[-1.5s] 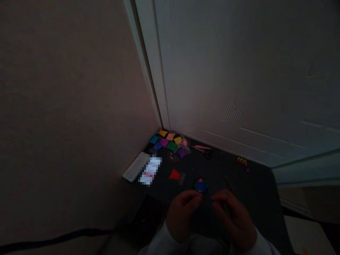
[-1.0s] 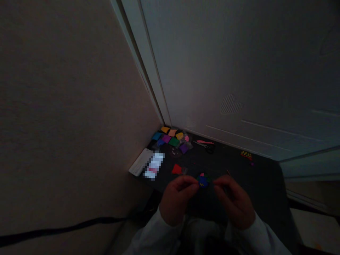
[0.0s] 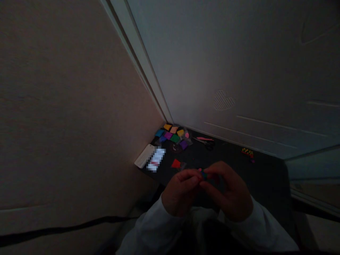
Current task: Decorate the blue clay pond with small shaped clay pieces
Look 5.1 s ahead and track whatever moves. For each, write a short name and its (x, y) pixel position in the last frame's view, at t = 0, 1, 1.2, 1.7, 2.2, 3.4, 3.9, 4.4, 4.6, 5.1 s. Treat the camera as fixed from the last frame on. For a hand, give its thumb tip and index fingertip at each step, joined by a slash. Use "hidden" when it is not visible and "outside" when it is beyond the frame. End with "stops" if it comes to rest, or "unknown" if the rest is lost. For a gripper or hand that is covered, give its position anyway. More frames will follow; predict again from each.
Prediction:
left hand: (198, 179)/(201, 178) (190, 178)/(212, 184) (194, 175)/(217, 180) (199, 173)/(221, 177) (203, 177)/(222, 177) (208, 180)/(222, 177) stops
right hand: (204, 183)/(204, 174) (212, 187)/(215, 174) (220, 185)/(223, 174) (224, 181)/(228, 170) (226, 181)/(228, 169) (224, 183)/(226, 172) (221, 183)/(222, 172) (225, 182)/(226, 170) stops

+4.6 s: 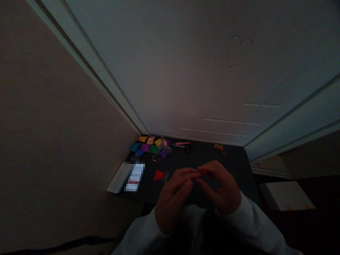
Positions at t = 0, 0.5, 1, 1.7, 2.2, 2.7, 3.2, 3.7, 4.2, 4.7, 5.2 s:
small red clay piece: hidden hidden hidden hidden (195, 180) (190, 179) (195, 179) (204, 174) stops
left hand: (189, 182)/(200, 175) (189, 182)/(200, 175) (189, 181)/(198, 174) (190, 182)/(198, 175) (194, 186)/(195, 184) (187, 182)/(186, 179) (192, 183)/(197, 181) (188, 181)/(201, 178) stops
right hand: (201, 180)/(199, 170) (201, 179)/(200, 169) (202, 178)/(201, 168) (202, 178)/(202, 168) (199, 184)/(198, 174) (202, 183)/(200, 173) (198, 185)/(196, 177) (199, 183)/(199, 171) (201, 180)/(201, 169) (200, 181)/(199, 171) (198, 183)/(198, 172)

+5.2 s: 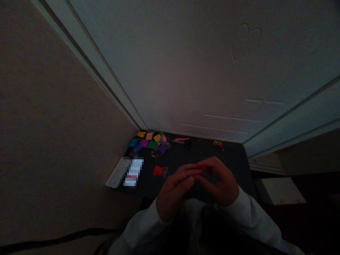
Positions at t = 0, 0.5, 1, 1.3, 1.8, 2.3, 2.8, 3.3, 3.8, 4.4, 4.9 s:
small red clay piece: (202, 169) hidden hidden hidden hidden (196, 175) (196, 176) (197, 177) (198, 176) (201, 179) (201, 179)
left hand: (192, 178)/(202, 172) (190, 177)/(200, 171) (190, 176)/(198, 171) (195, 180)/(197, 177) (184, 170)/(185, 166) (192, 176)/(196, 174) (192, 174)/(198, 175) (194, 178)/(198, 176) (196, 178)/(197, 174) (193, 186)/(197, 179) (193, 184)/(198, 180)
right hand: (198, 178)/(198, 167) (199, 175)/(200, 164) (201, 174)/(202, 163) (199, 178)/(199, 167) (204, 176)/(202, 169) (198, 182)/(193, 172) (198, 183)/(194, 175) (201, 183)/(195, 175) (203, 181)/(199, 176) (205, 186)/(204, 184) (205, 184)/(203, 179)

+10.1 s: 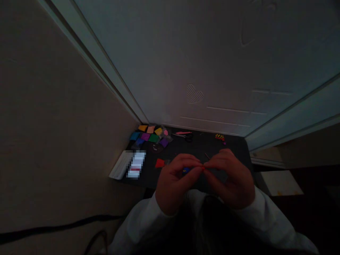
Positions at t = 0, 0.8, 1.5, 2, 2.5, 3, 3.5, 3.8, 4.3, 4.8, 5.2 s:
left hand: (199, 170)/(203, 168) (199, 172)/(202, 168) (198, 172)/(201, 171) (198, 179)/(201, 174) (197, 179)/(201, 172) (197, 177)/(200, 172) (197, 176)/(201, 171) (197, 177)/(201, 171) (197, 176)/(201, 172) (192, 175)/(200, 164) (195, 180)/(203, 165)

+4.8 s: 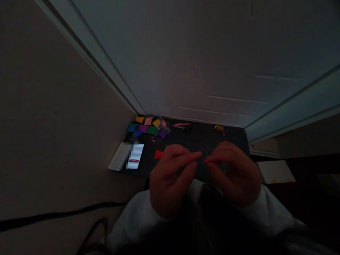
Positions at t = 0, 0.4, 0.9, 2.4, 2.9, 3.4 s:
left hand: (193, 167)/(202, 155) (195, 172)/(205, 156) (196, 173)/(204, 154) unknown

